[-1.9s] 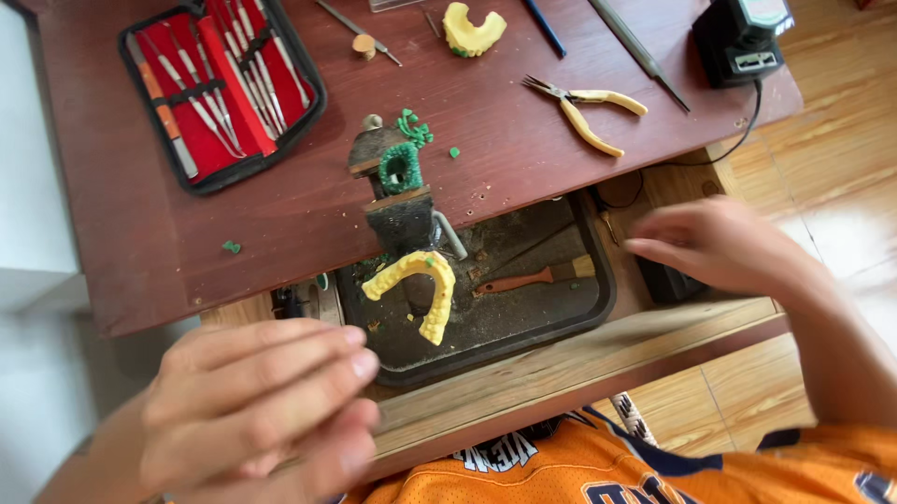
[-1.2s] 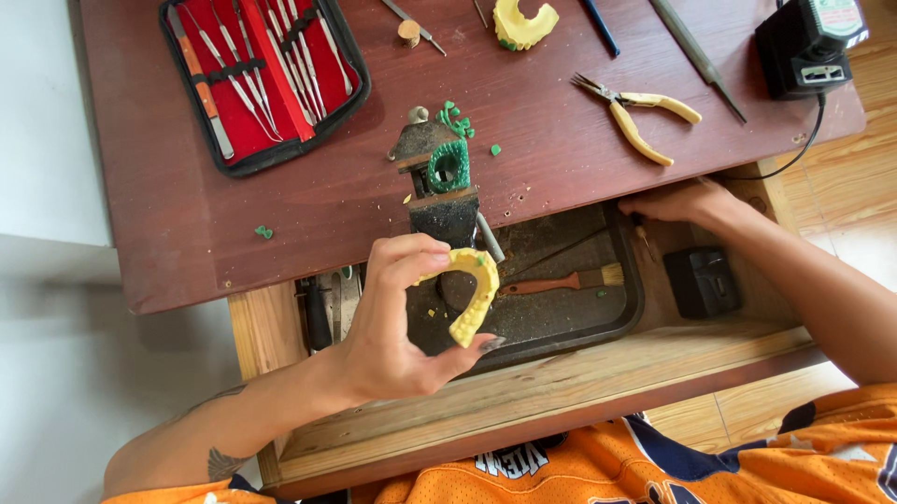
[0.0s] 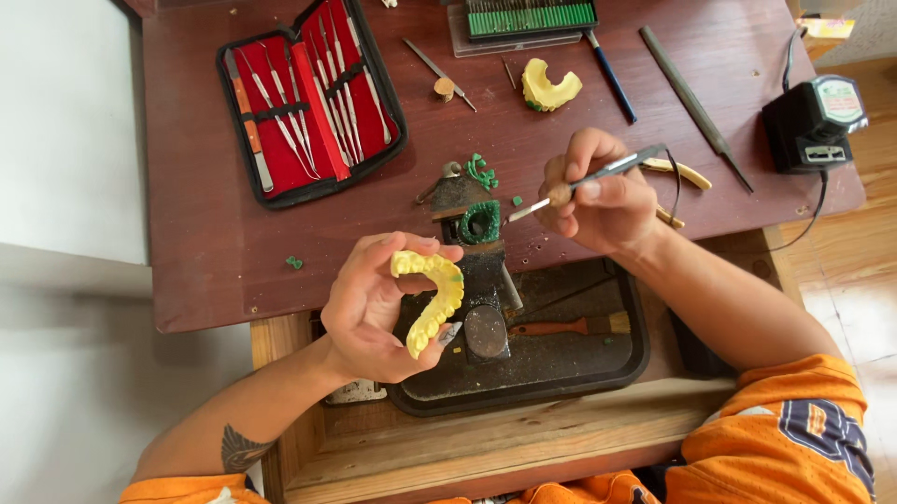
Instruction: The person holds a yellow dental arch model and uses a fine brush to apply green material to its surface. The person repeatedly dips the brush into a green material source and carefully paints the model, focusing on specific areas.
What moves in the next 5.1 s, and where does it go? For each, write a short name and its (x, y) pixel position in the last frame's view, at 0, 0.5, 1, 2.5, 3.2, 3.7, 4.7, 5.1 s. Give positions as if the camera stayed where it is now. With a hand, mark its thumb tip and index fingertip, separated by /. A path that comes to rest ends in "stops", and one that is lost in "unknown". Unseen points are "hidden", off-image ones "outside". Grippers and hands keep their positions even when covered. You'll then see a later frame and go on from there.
yellow dental arch model: (443, 286) (493, 396) (537, 447) (517, 247) (489, 238) (519, 216) (552, 210) (561, 203)
corded electric wax pen: (596, 178) (624, 158) (616, 148) (662, 178) (651, 165) (647, 172) (673, 146) (680, 135)
left hand: (449, 330)/(400, 238) (507, 441)/(489, 369) (526, 483)/(563, 417) (493, 335)/(490, 226) (494, 258)/(498, 220) (496, 226)/(543, 174) (529, 222)/(534, 202) (536, 206)/(544, 188)
right hand: (582, 195)/(573, 174) (617, 175)/(610, 159) (610, 160)/(607, 147) (632, 195)/(637, 178) (621, 175)/(623, 166) (614, 181)/(620, 174) (640, 156)/(647, 148) (648, 143)/(655, 137)

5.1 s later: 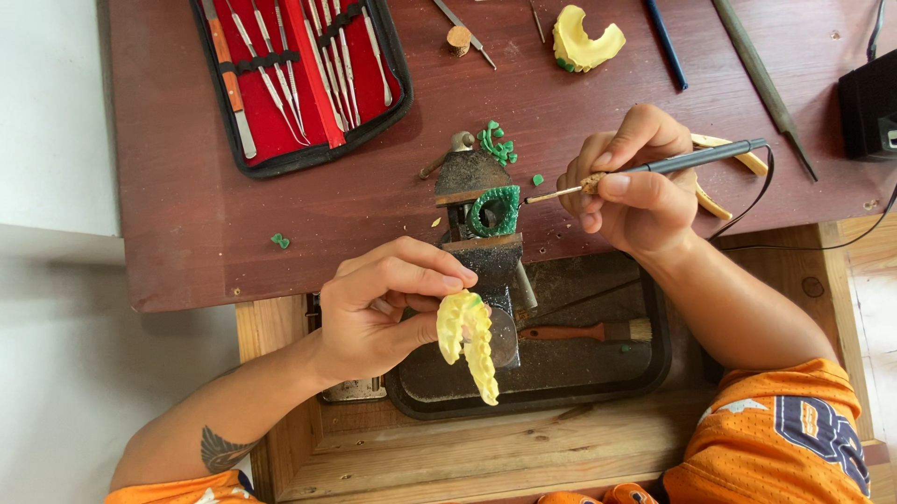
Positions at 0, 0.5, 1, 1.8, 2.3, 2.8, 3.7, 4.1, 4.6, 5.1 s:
yellow dental arch model: (471, 333) (479, 297) (496, 267) (499, 210) (504, 192) (505, 183) (505, 172) (515, 159) (522, 152) (538, 135)
corded electric wax pen: (650, 169) (655, 145) (665, 124) (675, 81) (679, 61) (677, 58) (676, 49) (683, 92) (686, 82) (691, 69)
left hand: (445, 323)/(456, 287) (456, 283)/(469, 247) (472, 251)/(485, 218) (491, 194)/(497, 158) (496, 178)/(499, 140) (496, 169)/(501, 132) (495, 152)/(502, 130) (510, 142)/(516, 102) (518, 137)/(521, 121) (532, 118)/(534, 107)
right hand: (604, 184)/(614, 171) (608, 159)/(619, 149) (620, 137)/(629, 129) (631, 101)/(635, 86) (634, 82)/(639, 67) (633, 76)/(639, 64) (633, 68)/(639, 55) (626, 126)/(638, 103) (623, 120)/(636, 101) (623, 102)/(634, 94)

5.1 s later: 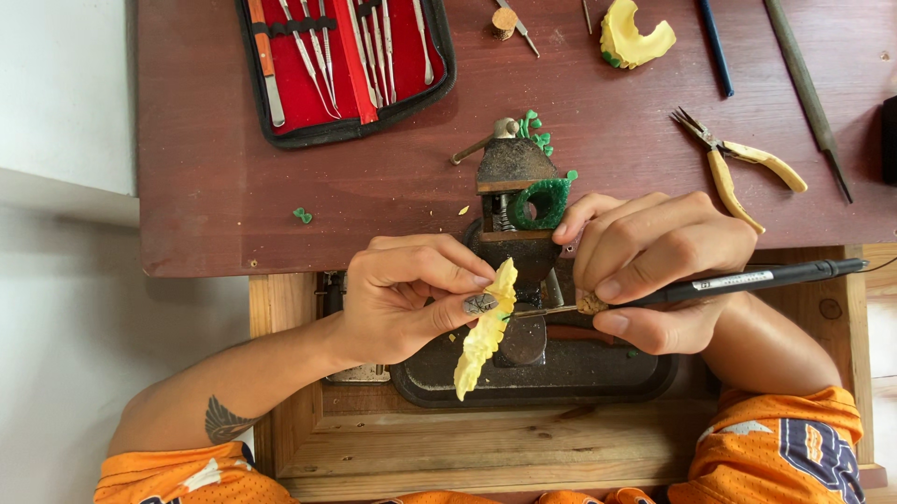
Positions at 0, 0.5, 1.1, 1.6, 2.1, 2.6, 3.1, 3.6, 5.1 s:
yellow dental arch model: (486, 329) (503, 295) (520, 257) (535, 224) (547, 196) (553, 174) (562, 150) (573, 121) (598, 67)
corded electric wax pen: (687, 288) (697, 253) (706, 211) (718, 175) (729, 145) (726, 121) (728, 94) (736, 64) outside
left hand: (478, 306)/(481, 288) (495, 272)/(498, 259) (511, 237)/(516, 223) (528, 203)/(533, 191) (539, 177)/(544, 166) (547, 155)/(551, 144) (555, 129)/(559, 120) (566, 103)/(570, 94) (589, 51)/(601, 20)
right hand: (593, 319)/(609, 304) (606, 282)/(624, 267) (614, 239)/(635, 227) (630, 203)/(648, 192) (643, 173)/(660, 163) (642, 148)/(663, 139) (651, 119)/(668, 113) (659, 91)/(676, 86) outside

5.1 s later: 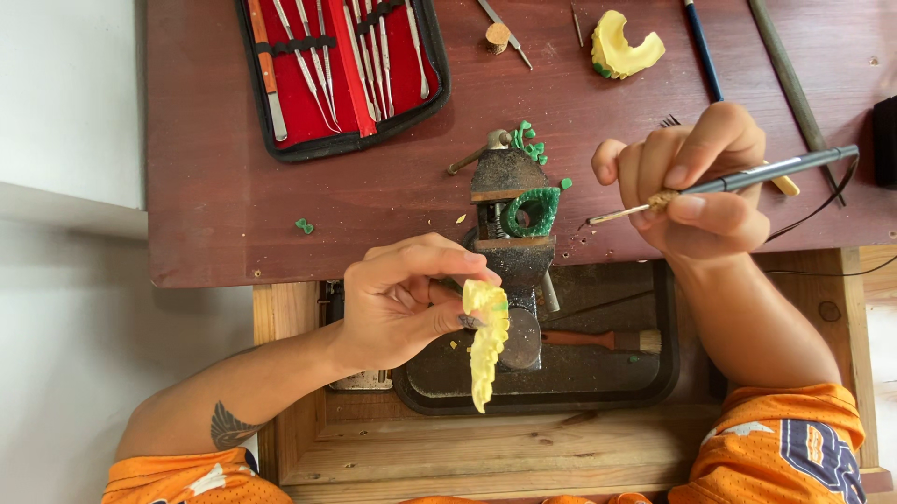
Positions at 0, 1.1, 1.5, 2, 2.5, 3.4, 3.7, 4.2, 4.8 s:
yellow dental arch model: (488, 333) (512, 287) (509, 279) (506, 265) (523, 245) (518, 219) (518, 202) (505, 172) (510, 143)
corded electric wax pen: (723, 183) (721, 153) (719, 140) (708, 128) (728, 113) (718, 111) (713, 98) (658, 131) (657, 97)
left hand: (472, 306)/(478, 259) (493, 278)/(485, 250) (491, 273)/(481, 244) (481, 258)/(479, 226) (492, 244)/(491, 213) (488, 216)/(489, 181) (489, 201)/(490, 164) (485, 179)/(482, 142) (494, 160)/(486, 124)
right hand: (680, 203)/(690, 177) (648, 169)/(673, 150) (651, 153)/(678, 133) (640, 138)/(666, 119) (649, 132)/(677, 115) (652, 123)/(675, 109) (649, 110)/(674, 97) (584, 149)/(606, 136) (579, 118)/(601, 109)

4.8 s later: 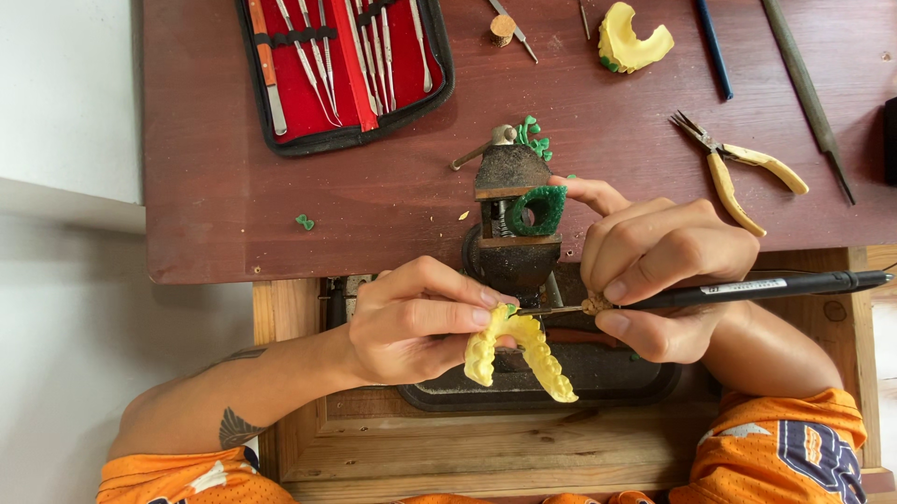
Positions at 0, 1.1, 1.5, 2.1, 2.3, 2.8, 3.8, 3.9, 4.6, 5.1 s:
yellow dental arch model: (519, 333) (519, 254) (521, 230) (518, 197) (514, 186) (514, 160) (503, 117) (502, 113) (494, 85) (495, 66)
corded electric wax pen: (698, 295) (685, 211) (679, 187) (668, 154) (663, 141) (658, 112) (638, 69) (635, 64) (624, 35) (623, 11)
left hand: (501, 347)/(486, 321) (503, 270)/(489, 240) (505, 249)/(494, 217) (501, 216)/(490, 182) (498, 204)/(488, 170) (497, 177)/(487, 142) (488, 134)/(479, 100) (486, 131)/(476, 97) (481, 102)/(472, 66) (482, 85)/(473, 47)
right hand: (601, 314)/(626, 300) (586, 231)/(614, 222) (587, 206)/(614, 197) (581, 175)/(605, 167) (577, 163)/(602, 155) (576, 135)/(600, 128) (564, 93)/(585, 86) (560, 88)/(582, 82) (553, 60)/(573, 52) (554, 36)/(572, 30)

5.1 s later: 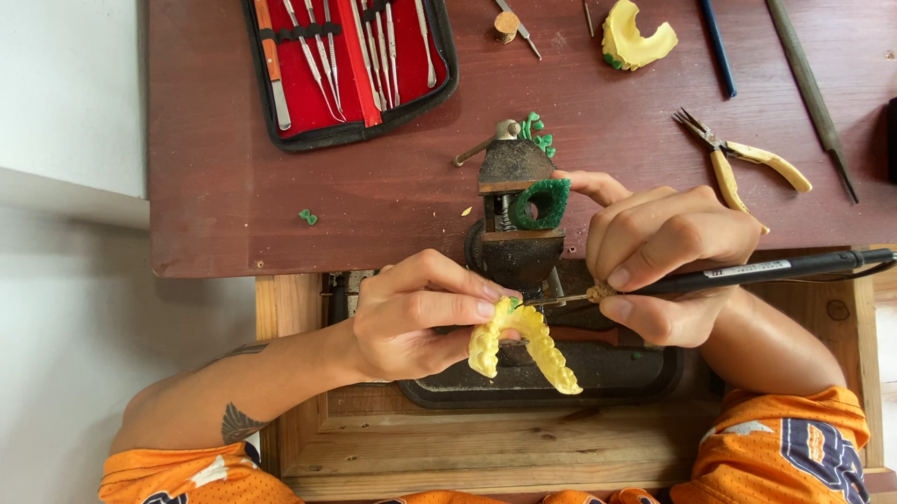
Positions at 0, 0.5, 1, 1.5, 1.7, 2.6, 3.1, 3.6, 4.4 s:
yellow dental arch model: (523, 325) (512, 306) (501, 299) (476, 273) (477, 265) (467, 227) (463, 213) (464, 199) (461, 178)
corded electric wax pen: (704, 279) (720, 193) (711, 151) (703, 137) (697, 128) (674, 109) (668, 97) (668, 86) (661, 69)
left hand: (508, 341)/(491, 314) (493, 313)/(484, 277) (474, 281)/(487, 251) (461, 248)/(474, 213) (460, 241)/(470, 211) (448, 209)/(457, 178) (446, 198)/(459, 164) (446, 178)/(459, 152) (447, 159)/(458, 132)
right hand: (604, 301)/(626, 289) (662, 216)/(679, 196) (654, 163)/(673, 149) (644, 148)/(665, 135) (641, 139)/(659, 127) (625, 125)/(630, 107) (618, 108)/(626, 94) (620, 97)/(629, 82) (614, 81)/(621, 68)

